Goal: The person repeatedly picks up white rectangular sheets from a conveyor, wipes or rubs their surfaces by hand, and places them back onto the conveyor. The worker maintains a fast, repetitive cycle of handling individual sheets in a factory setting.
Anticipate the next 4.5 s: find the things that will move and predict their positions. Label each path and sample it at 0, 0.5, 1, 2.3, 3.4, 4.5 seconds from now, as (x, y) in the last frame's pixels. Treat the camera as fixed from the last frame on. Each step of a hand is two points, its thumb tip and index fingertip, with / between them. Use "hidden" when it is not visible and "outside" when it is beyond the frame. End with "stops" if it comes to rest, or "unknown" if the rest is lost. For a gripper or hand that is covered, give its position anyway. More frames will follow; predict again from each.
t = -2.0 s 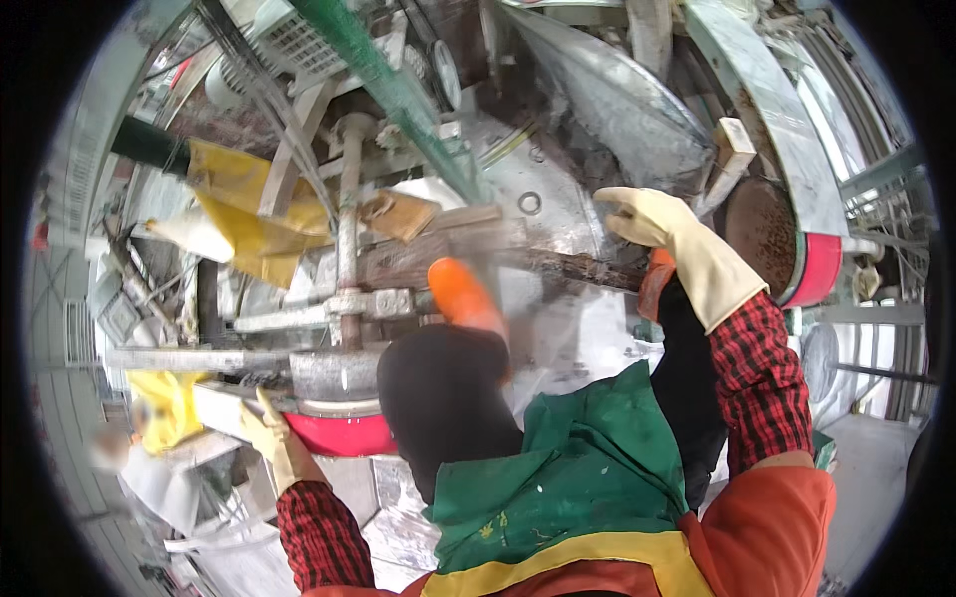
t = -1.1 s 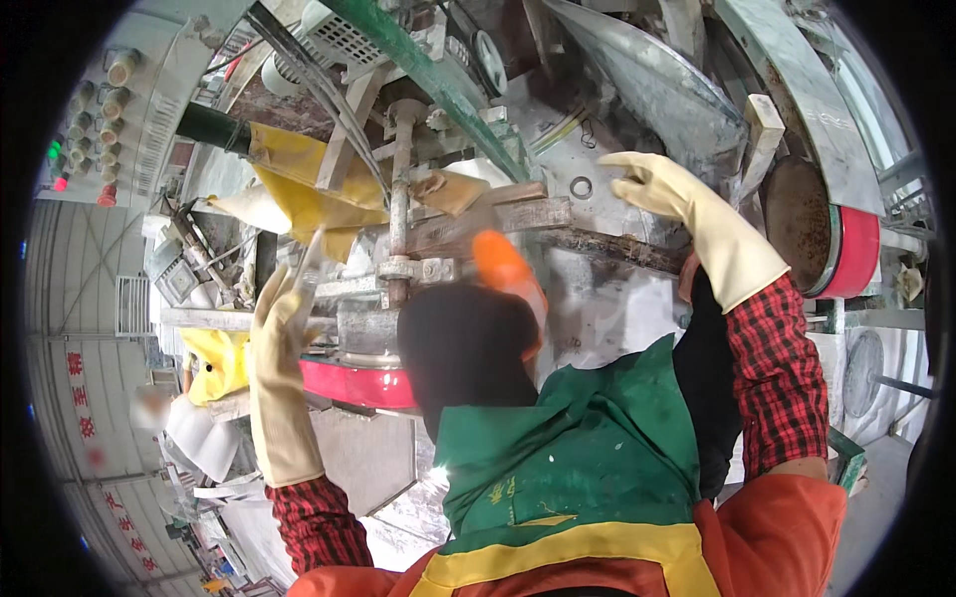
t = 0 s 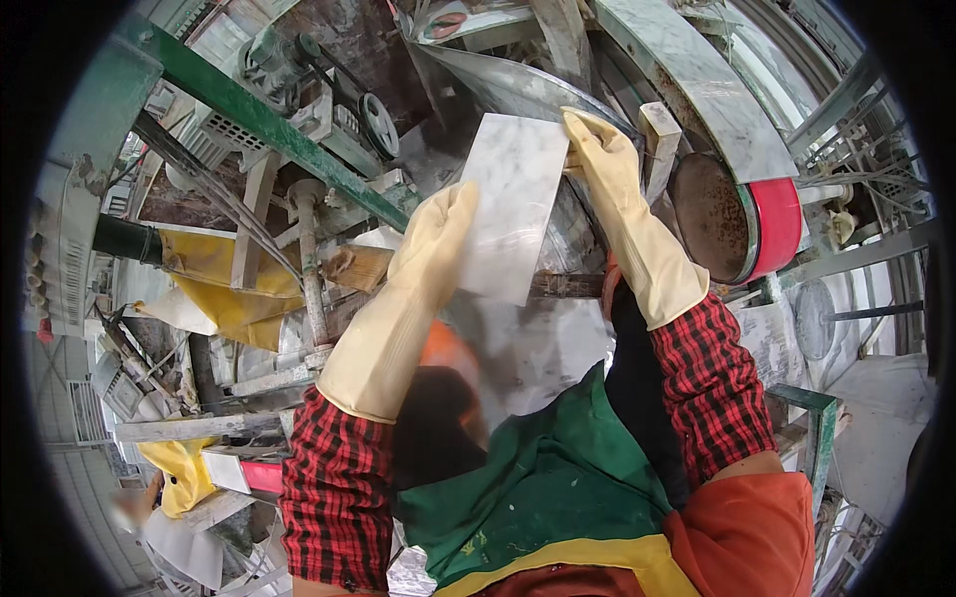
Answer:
white rectangular marble tile: (511, 206) (459, 185) (459, 220) (775, 187) (767, 169) hidden
white rectangular marble tile: (224, 472) (224, 472) (224, 472) (224, 472) (224, 472) (225, 492)
left hand: (474, 184)/(497, 197) (424, 175)/(443, 179) (391, 155)/(404, 171) (507, 250)/(500, 209) (477, 224)/(469, 194) (271, 441)/(250, 451)
right hand: (568, 116)/(561, 113) (497, 208)/(498, 174) (512, 228)/(474, 198) (758, 202)/(777, 196) (544, 237)/(533, 215) (569, 239)/(559, 222)

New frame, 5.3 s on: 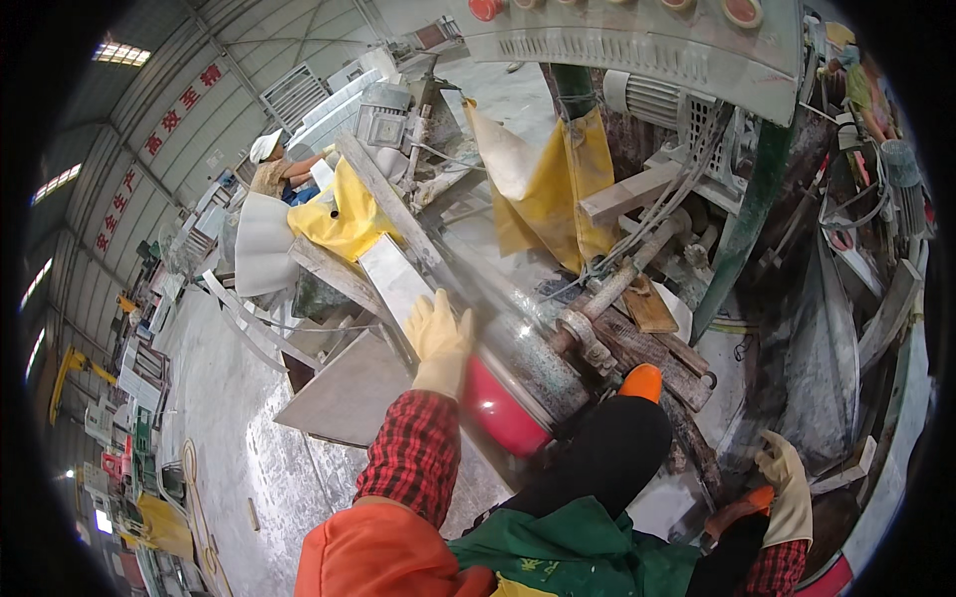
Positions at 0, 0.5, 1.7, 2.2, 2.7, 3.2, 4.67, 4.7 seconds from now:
white rectangular marble tile: (403, 288) (408, 291) (417, 299) (420, 303) (424, 309) (433, 315) (448, 350) (446, 350)
left hand: (468, 314)/(442, 294) (472, 317)/(449, 298) (482, 328)/(459, 306) (488, 333)/(465, 312) (492, 337)/(468, 314) (499, 342)/(478, 321) (519, 362)/(500, 336) (519, 363)/(500, 337)

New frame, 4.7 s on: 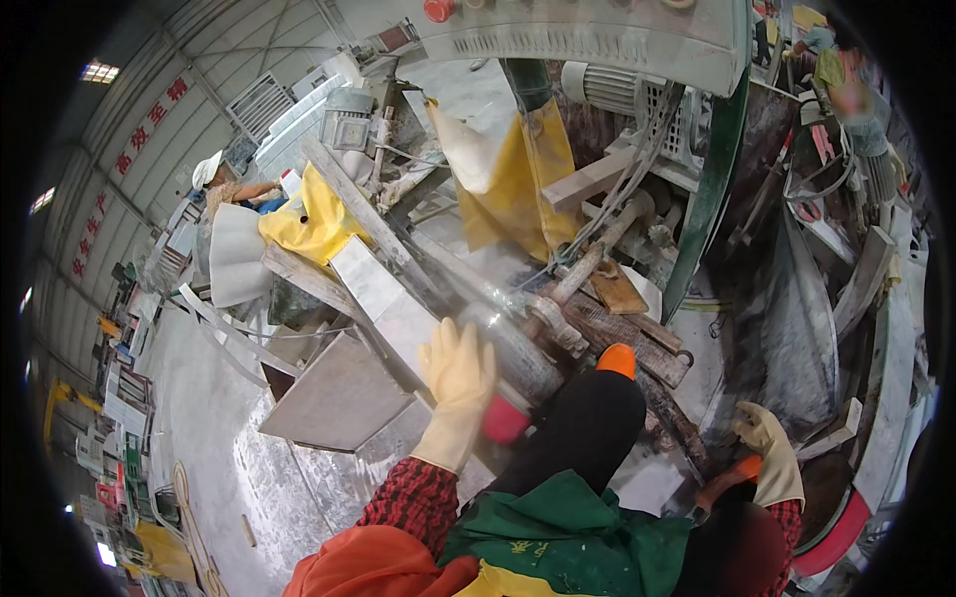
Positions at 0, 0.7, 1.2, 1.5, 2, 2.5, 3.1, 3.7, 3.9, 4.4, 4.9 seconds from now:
white rectangular marble tile: (415, 336) (400, 340) (412, 341) (414, 342) (435, 308) (463, 345) (420, 313) (433, 333) (441, 334) (548, 270) (801, 379)
white rectangular marble tile: (364, 275) (364, 275) (364, 275) (364, 275) (364, 275) (364, 275) (364, 275) (364, 275) (364, 275) (382, 290) (383, 297)
left hand: (491, 350)/(470, 326) (483, 365)/(456, 330) (452, 366)/(407, 352) (444, 369)/(426, 356) (419, 322)/(429, 307) (438, 354)/(460, 340) (400, 329)/(417, 317) (404, 277)/(416, 271) (413, 282)/(431, 280) (445, 312)/(428, 284) (449, 326)/(438, 303)
right hand: (736, 425)/(740, 404) (747, 355)/(748, 336) (452, 347)/(457, 313) (456, 364)/(460, 329) (464, 311)/(452, 297) (500, 277)/(509, 276) (440, 354)/(443, 337) (452, 353)/(442, 330) (463, 348)/(451, 329) (563, 274)/(562, 271) (790, 380)/(787, 375)

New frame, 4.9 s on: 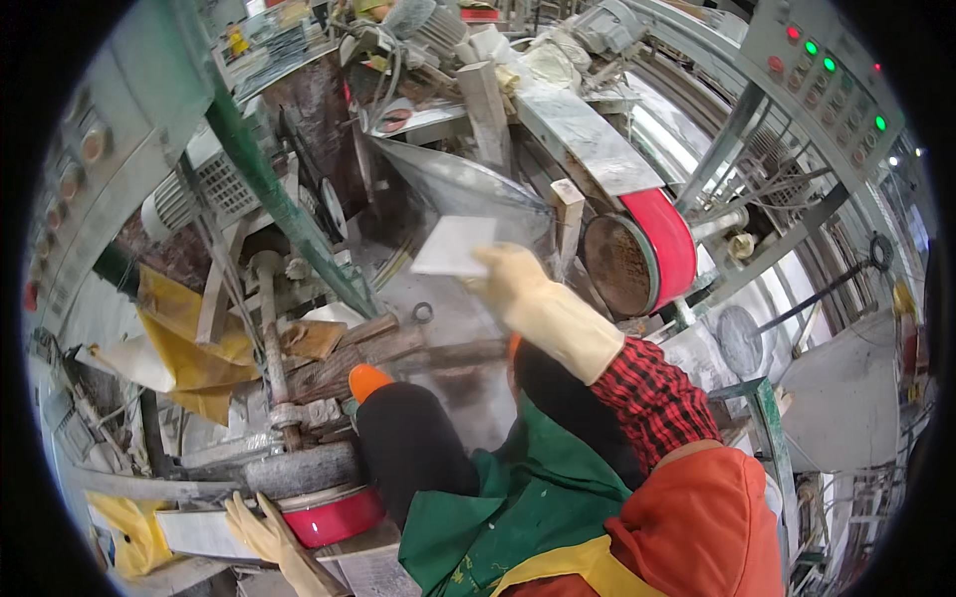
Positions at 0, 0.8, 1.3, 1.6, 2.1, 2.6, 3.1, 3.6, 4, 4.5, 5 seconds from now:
white rectangular marble tile: (454, 248) (650, 200) (636, 181) stops
white rectangular marble tile: (211, 533) (211, 530) (228, 530) (211, 529) (226, 536) (241, 539) (240, 550) (243, 385) (413, 260) (403, 289) (390, 262)
left hand: (257, 501)/(235, 496) (256, 500)/(238, 497) (267, 499)/(247, 496) (240, 501)/(215, 511) (251, 525)/(225, 521) (272, 540)/(235, 538) (263, 536)/(237, 546) (279, 424)/(240, 389) (420, 292)/(390, 244) (381, 272)/(396, 281) (364, 251)/(375, 257)
right hand: (473, 246)/(469, 246) (647, 214)/(649, 210) (587, 175)/(594, 171) (421, 275)/(417, 264) (427, 289)/(421, 275) (424, 288)/(414, 272) (420, 297)/(407, 282) (401, 305)/(392, 292) (421, 252)/(424, 224) (434, 223)/(432, 219) (416, 274)/(407, 254)

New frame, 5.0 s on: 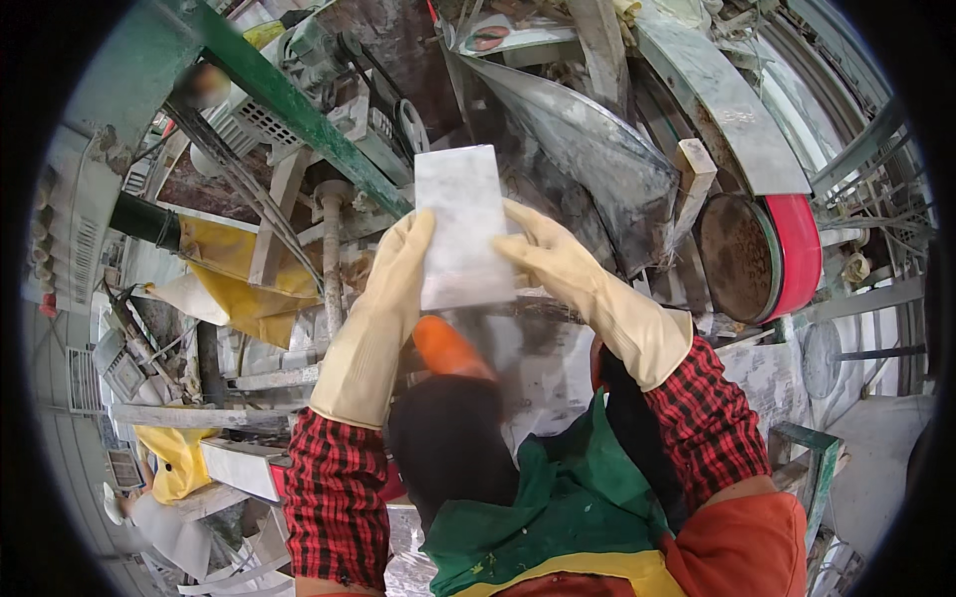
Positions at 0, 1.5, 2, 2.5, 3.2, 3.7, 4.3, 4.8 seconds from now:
white rectangular marble tile: (463, 227) (796, 211) (787, 205) (785, 186) stops
white rectangular marble tile: (243, 470) (243, 470) (241, 476) (241, 480) (256, 486) (357, 286) (508, 223) (503, 232)
left hand: (431, 207)/(448, 211) (281, 446)/(260, 447) (281, 455)/(260, 455) (267, 445)/(259, 446) (260, 467)/(247, 462) (331, 328)/(301, 258) (469, 199)/(486, 211) (466, 205)/(479, 218)
right hand: (496, 245)/(489, 210) (783, 213)/(794, 210) (767, 233)/(773, 216) (536, 208)/(530, 180) (511, 267)/(500, 262) (485, 231)/(472, 224) (523, 228)/(513, 185) (537, 199)/(549, 170)

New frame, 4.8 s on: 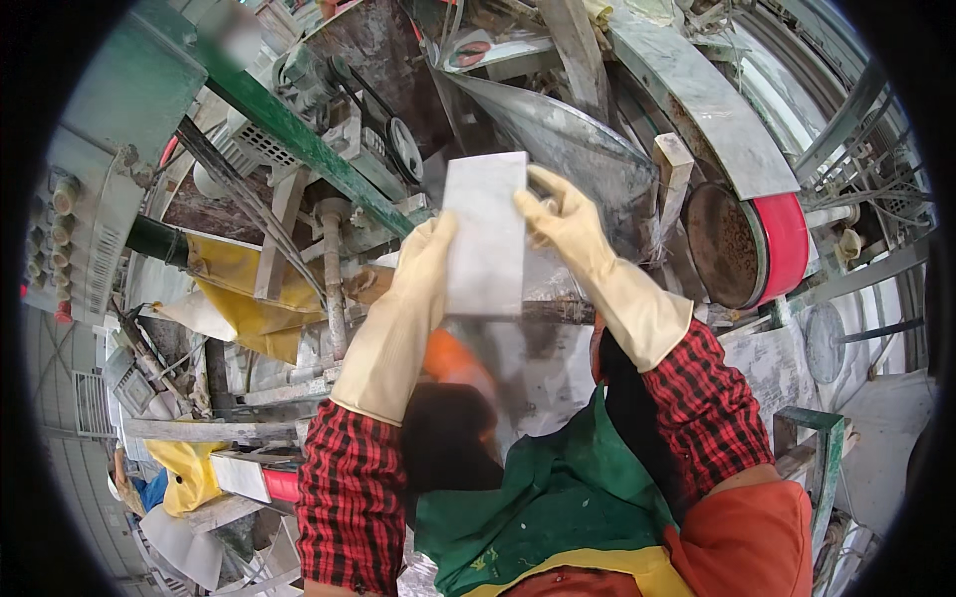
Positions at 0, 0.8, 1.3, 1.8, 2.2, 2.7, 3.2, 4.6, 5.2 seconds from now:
white rectangular marble tile: (485, 234) (492, 249) (559, 154) (777, 206) (774, 204) (767, 192) stops
white rectangular marble tile: (239, 476) (239, 476) (239, 476) (239, 476) (239, 476) (239, 476) (248, 475) (271, 486) (279, 379)
left hand: (451, 212)/(465, 224) (415, 183)/(429, 187) (507, 253)/(503, 237) (498, 268)/(493, 246) (498, 270)/(494, 248) (397, 226)/(399, 211) (287, 462)/(262, 471) (293, 459)/(284, 465) (277, 395)/(274, 366)
right hand: (516, 202)/(529, 175) (522, 248)/(492, 209) (577, 165)/(581, 143) (772, 210)/(788, 204) (768, 210)/(783, 207) (735, 174)/(742, 172) (550, 240)/(541, 224) (524, 276)/(524, 276) (484, 257)/(475, 250)

